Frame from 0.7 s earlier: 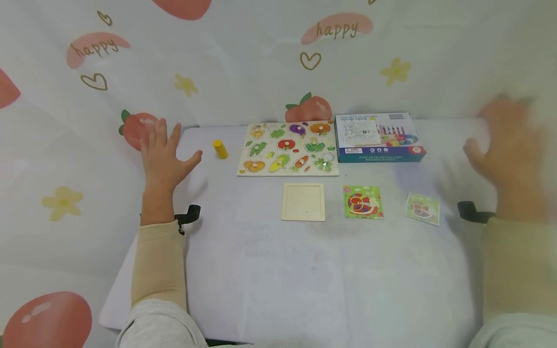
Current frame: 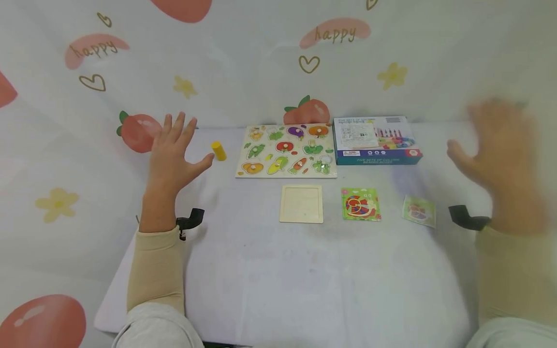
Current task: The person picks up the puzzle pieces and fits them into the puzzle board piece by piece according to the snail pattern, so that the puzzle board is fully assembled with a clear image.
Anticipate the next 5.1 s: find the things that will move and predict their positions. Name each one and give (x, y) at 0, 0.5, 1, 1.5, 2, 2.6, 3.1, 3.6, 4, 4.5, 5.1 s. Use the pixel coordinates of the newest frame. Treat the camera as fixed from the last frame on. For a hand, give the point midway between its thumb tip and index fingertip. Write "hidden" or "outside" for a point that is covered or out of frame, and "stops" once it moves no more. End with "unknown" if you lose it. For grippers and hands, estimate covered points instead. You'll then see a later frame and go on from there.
left hand: (198, 138) (206, 140) (218, 148) (238, 157) (256, 166) (272, 179) (284, 194) (285, 201) (283, 206) stops
right hand: (464, 125) (451, 124) (432, 131) (418, 136) (397, 149) (376, 159) (357, 171) (343, 183) (342, 191) (345, 194) (346, 194)

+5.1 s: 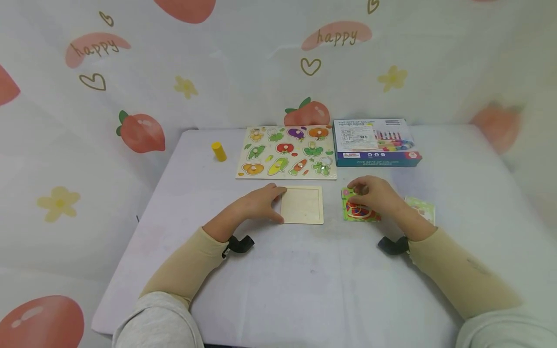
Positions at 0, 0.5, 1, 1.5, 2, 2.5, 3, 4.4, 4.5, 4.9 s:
green corner puzzle piece with pink flower: (346, 192) (347, 193) (350, 191) (367, 176) (390, 163) (405, 159) (390, 154) (309, 171) (305, 174) (293, 184)
right hand: (347, 195) (347, 194) (349, 194) (369, 179) (393, 166) (407, 160) (392, 152) (307, 173) (304, 175) (292, 184)

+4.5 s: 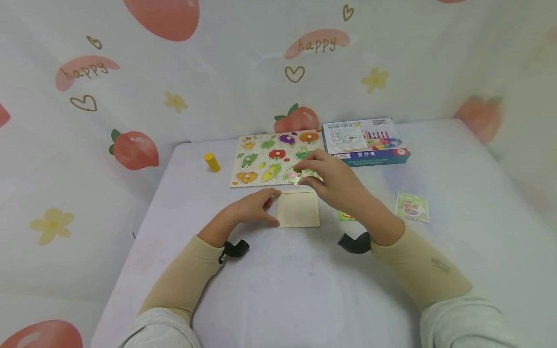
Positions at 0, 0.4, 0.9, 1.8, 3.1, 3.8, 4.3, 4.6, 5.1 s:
green corner puzzle piece with pink flower: (294, 177) (285, 187) (284, 195) stops
right hand: (294, 178) (284, 188) (283, 194) (284, 200) (287, 186) (310, 167) (341, 153) (350, 156) (353, 168)

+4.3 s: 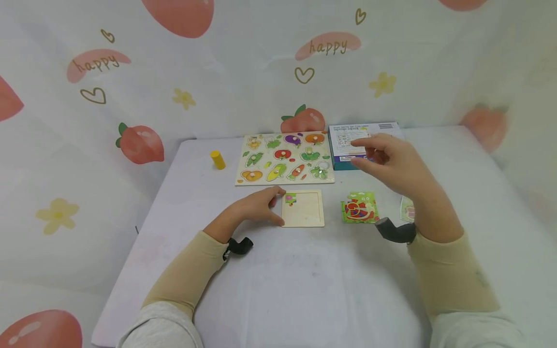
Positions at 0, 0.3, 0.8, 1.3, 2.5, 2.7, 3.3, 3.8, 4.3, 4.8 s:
green edge puzzle piece with red tab: (358, 197) (358, 197) (358, 197) (358, 197) (355, 196) (354, 195) (355, 195) (361, 182) (365, 173) (365, 165)
right hand: (350, 154) (359, 158) (360, 171) (357, 189) (354, 200) (354, 200) (354, 199) (359, 186) (364, 176) (365, 168)

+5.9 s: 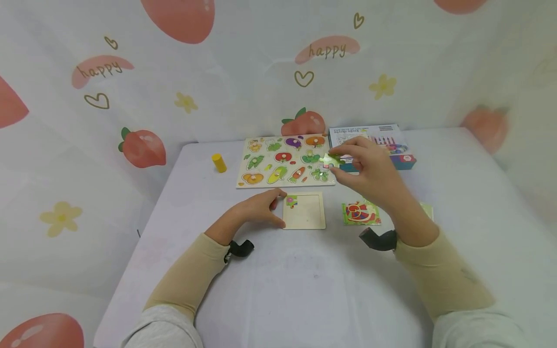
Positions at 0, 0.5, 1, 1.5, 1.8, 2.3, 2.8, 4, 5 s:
green edge puzzle piece with red tab: (330, 161) (316, 173) (304, 183) (302, 196) stops
right hand: (329, 164) (311, 174) (302, 186) (301, 196) (300, 200) (300, 204) (301, 203) (307, 188) (355, 162)

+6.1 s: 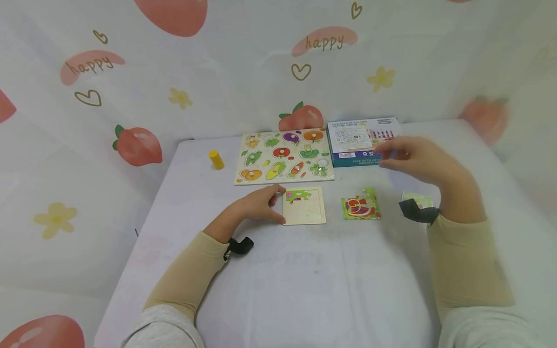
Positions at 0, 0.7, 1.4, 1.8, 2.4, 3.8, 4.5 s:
light green corner puzzle piece: (369, 193) (369, 193) (368, 194) (366, 193) (365, 191) (368, 190) (375, 174)
right hand: (376, 159) (375, 180) (368, 195) (366, 196) (366, 195) (369, 193) (376, 176)

